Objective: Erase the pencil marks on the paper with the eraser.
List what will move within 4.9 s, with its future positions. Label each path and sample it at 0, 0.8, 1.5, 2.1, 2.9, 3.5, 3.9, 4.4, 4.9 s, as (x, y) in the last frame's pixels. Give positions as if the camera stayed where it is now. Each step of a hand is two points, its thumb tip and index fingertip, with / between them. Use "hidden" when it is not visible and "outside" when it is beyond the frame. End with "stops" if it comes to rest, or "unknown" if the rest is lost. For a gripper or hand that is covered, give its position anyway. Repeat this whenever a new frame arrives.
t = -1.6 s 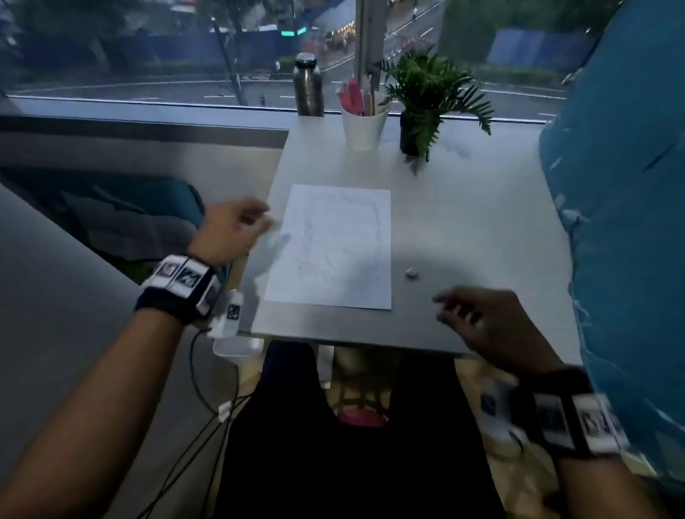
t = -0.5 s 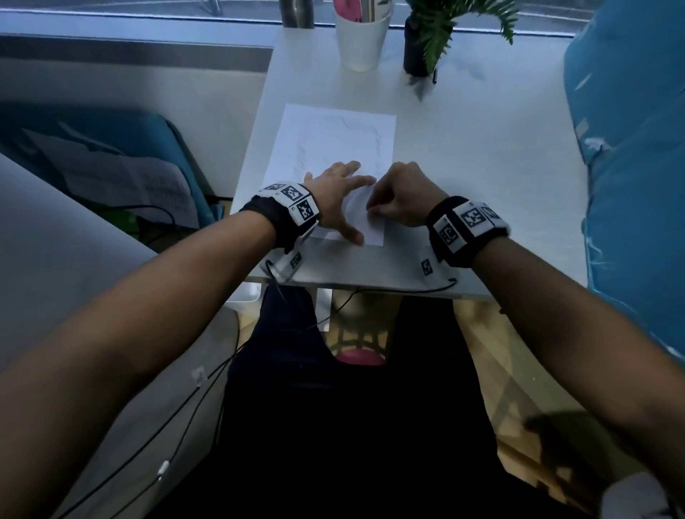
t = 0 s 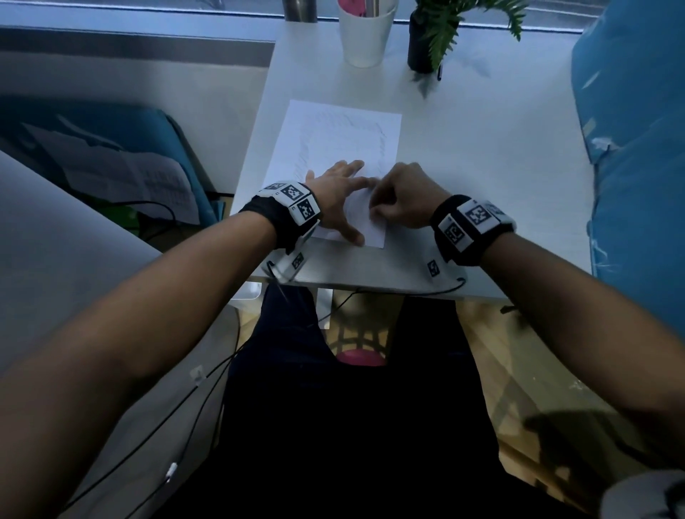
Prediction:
left hand: (361, 243)/(377, 178) (356, 246)/(376, 181) (352, 253)/(374, 176) (348, 254)/(373, 177) (348, 254)/(373, 175) (349, 255)/(373, 176) (349, 256)/(372, 176) (351, 256)/(372, 175) (350, 254)/(360, 162)
right hand: (375, 210)/(372, 208) (373, 223)/(368, 223) (377, 187)/(374, 188) (383, 184)/(384, 185) (383, 185)/(384, 186) (386, 181)/(385, 183) (366, 216)/(366, 219) (369, 209)/(370, 210) (380, 186)/(380, 184)

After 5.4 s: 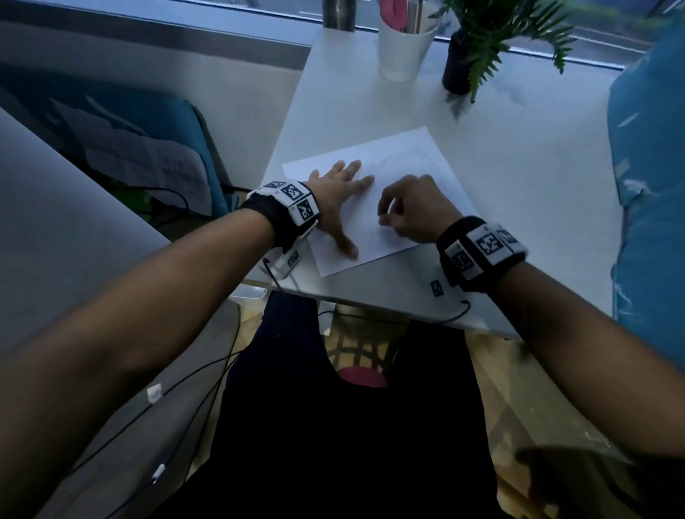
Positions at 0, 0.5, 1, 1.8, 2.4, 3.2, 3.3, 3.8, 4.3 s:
white paper sheet with pencil marks: (376, 197) (374, 196) (372, 196) (374, 196) (370, 180) (372, 177) (371, 176) (369, 174) (347, 177)
left hand: (356, 254)/(368, 175) (353, 256)/(369, 174) (351, 258)/(369, 173) (353, 258)/(370, 172) (361, 255)/(380, 181) (365, 253)/(381, 177) (365, 253)/(381, 177) (369, 250)/(381, 175) (371, 230)/(361, 193)
right hand: (382, 219)/(382, 217) (371, 213)/(370, 210) (370, 227)/(367, 228) (377, 197)/(376, 194) (404, 196)/(403, 195) (374, 228)/(374, 226) (384, 210)/(386, 208) (384, 222)/(385, 220) (399, 186)/(402, 184)

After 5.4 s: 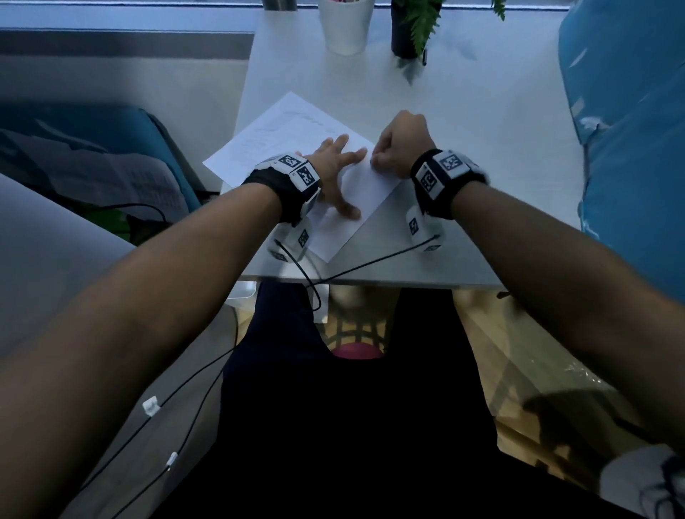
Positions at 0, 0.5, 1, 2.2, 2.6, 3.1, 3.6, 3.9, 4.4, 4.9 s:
right hand: (375, 159)/(378, 162) (367, 159)/(372, 163) (366, 170)/(369, 175) (368, 175)/(370, 178) (372, 174)/(374, 174) (367, 189)/(366, 189) (369, 183)/(368, 181) (371, 184)/(369, 183) (375, 182)/(373, 182) (368, 174)/(366, 174)

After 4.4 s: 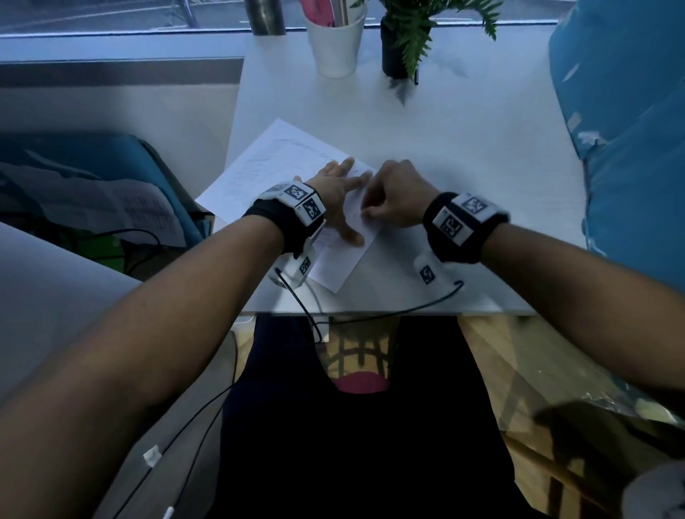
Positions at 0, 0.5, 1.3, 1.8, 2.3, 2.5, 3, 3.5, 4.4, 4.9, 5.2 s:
left hand: (360, 244)/(368, 171) (364, 246)/(371, 175) (350, 261)/(349, 176) (352, 263)/(349, 177) (351, 267)/(349, 177) (352, 266)/(349, 175) (352, 267)/(350, 178) (351, 268)/(351, 178) (351, 270)/(351, 179) (356, 268)/(353, 179) (349, 258)/(353, 185)
right hand: (373, 208)/(371, 207) (365, 200)/(364, 199) (356, 206)/(357, 208) (364, 204)/(364, 204) (365, 200)/(364, 200) (355, 223)/(358, 225) (339, 228)/(342, 228) (348, 208)/(352, 209) (348, 238)/(350, 240) (358, 209)/(356, 205) (359, 215)/(360, 212)

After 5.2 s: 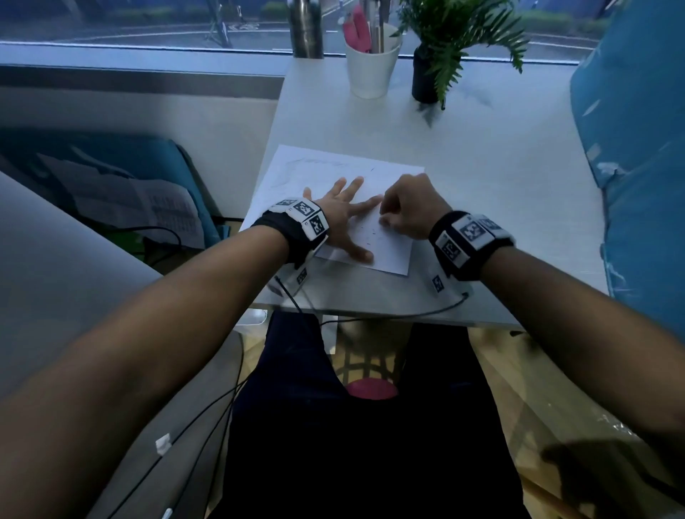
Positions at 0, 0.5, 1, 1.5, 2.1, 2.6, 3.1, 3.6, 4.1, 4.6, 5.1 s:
white paper sheet with pencil marks: (337, 207) (337, 206) (336, 206) (335, 204) (327, 210) (324, 215) stops
left hand: (371, 263)/(378, 196) (374, 263)/(380, 193) (375, 263)/(380, 193) (373, 256)/(375, 189) (367, 248)/(380, 190) (371, 249)/(379, 191) (372, 248)/(379, 187) (374, 250)/(379, 182) (376, 250)/(377, 181) (378, 249)/(375, 180) (375, 247)/(372, 177)
right hand: (383, 223)/(384, 220) (387, 225)/(385, 222) (388, 229)/(385, 227) (401, 224)/(398, 222) (392, 202)/(393, 199) (390, 207)/(391, 212) (378, 223)/(382, 226) (372, 218)/(378, 227) (385, 192)/(389, 203) (371, 198)/(381, 204) (355, 213)/(369, 221)

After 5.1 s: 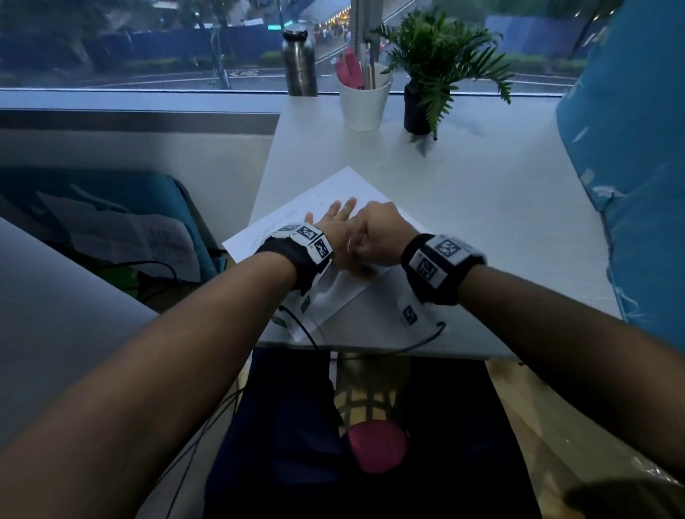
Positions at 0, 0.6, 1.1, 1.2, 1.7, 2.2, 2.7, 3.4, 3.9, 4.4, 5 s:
left hand: (374, 276)/(369, 206) (374, 277)/(368, 206) (376, 283)/(376, 215) (376, 281)/(378, 215) (359, 289)/(360, 217) (358, 297)/(363, 220) (360, 296)/(364, 217) (358, 297)/(362, 219) (358, 297)/(363, 216) (358, 297)/(361, 217) (354, 273)/(356, 217)
right hand: (352, 242)/(367, 250) (356, 252)/(364, 257) (386, 230)/(387, 233) (368, 255)/(369, 256) (397, 220)/(395, 223) (367, 252)/(372, 254) (376, 235)/(380, 236) (362, 254)/(364, 256) (364, 234)/(372, 235) (352, 265)/(354, 266) (388, 236)/(388, 235)

